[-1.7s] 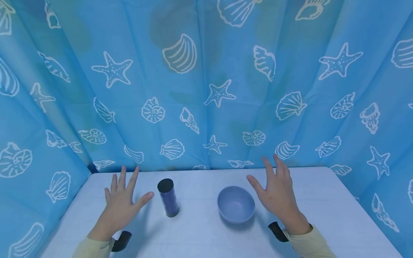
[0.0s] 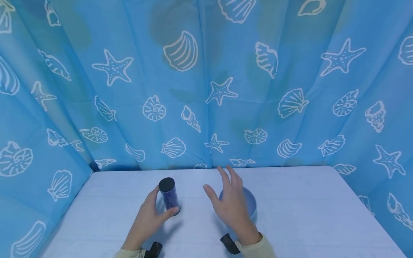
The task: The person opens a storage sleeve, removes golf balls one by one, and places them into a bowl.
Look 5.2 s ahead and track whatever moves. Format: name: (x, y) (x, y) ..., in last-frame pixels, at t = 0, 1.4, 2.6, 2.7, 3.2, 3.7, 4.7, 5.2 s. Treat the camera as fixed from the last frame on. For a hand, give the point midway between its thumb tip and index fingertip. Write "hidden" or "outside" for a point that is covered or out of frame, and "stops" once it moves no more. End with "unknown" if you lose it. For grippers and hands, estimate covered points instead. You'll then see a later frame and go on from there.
black round cap: (166, 184) (168, 185) (177, 185) (179, 186) (183, 188) (185, 190) stops
blue golf ball: (168, 193) (169, 194) (173, 194) (173, 194) (175, 194) stops
blue golf ball: (173, 207) hidden (163, 206) stops
right hand: (214, 174) (197, 176) (189, 179) (188, 180) (185, 182) stops

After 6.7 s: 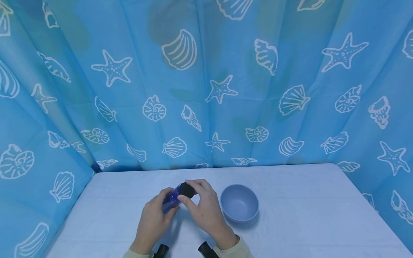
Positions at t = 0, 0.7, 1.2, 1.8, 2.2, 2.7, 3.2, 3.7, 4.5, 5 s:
black round cap: (186, 190) (188, 188) (190, 188) (192, 187) (191, 188) (191, 191) (190, 195) (192, 199) (194, 204) (195, 208)
right hand: (186, 184) (188, 181) (191, 181) (194, 180) (193, 182) (193, 185) (192, 190) (194, 195) (195, 200) (197, 203)

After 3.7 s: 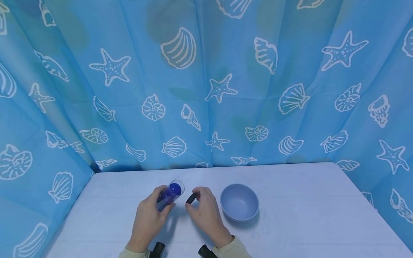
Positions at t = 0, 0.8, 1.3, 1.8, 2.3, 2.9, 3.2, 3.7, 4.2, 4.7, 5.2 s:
black round cap: (192, 199) (194, 204) (195, 208) stops
right hand: (194, 195) (195, 200) (196, 203) (197, 204) (196, 193) (194, 183) (193, 182) (191, 183) (190, 184) (189, 185) (189, 187)

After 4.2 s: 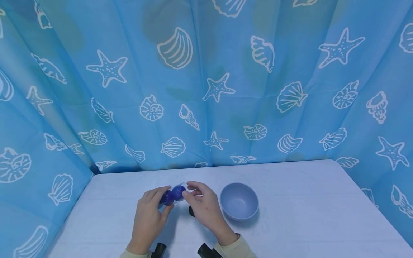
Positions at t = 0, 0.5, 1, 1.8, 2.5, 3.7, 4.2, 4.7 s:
blue golf ball: (179, 193) (179, 194) (179, 194) (184, 195) (186, 194) (192, 188) (198, 187) (209, 185)
right hand: (189, 183) (188, 185) (189, 187) (189, 189) (190, 187) (195, 183) (201, 182) (212, 181)

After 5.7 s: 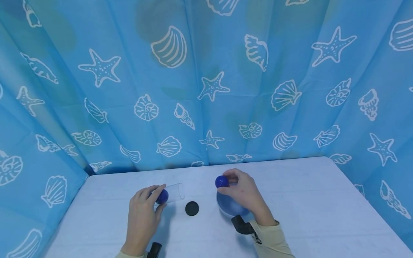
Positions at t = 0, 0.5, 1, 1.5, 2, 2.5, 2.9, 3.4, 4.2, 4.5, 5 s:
blue golf ball: (222, 183) (228, 184) (230, 187) (228, 192) (226, 195) (228, 197) (228, 197) (229, 198) hidden hidden hidden
right hand: (224, 179) (230, 181) (231, 184) (229, 190) (228, 192) (229, 194) (229, 195) (228, 194) (224, 186) (220, 181) (214, 179)

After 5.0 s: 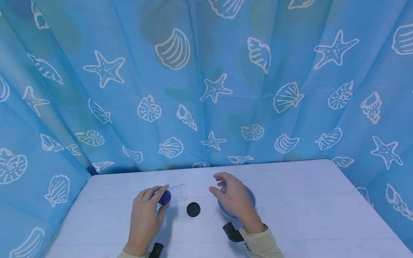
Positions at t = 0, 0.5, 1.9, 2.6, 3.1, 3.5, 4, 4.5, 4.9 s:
blue golf ball: (165, 197) hidden (167, 198) (165, 198) (173, 198) (185, 198) (186, 197) (187, 195) (189, 193)
blue golf ball: hidden hidden hidden (157, 196) (159, 196) (170, 198) (172, 198) (164, 199) (155, 198)
right hand: (215, 180) (204, 181) (191, 188) (191, 190) (190, 191) (190, 192) (191, 190) (192, 189) (193, 187)

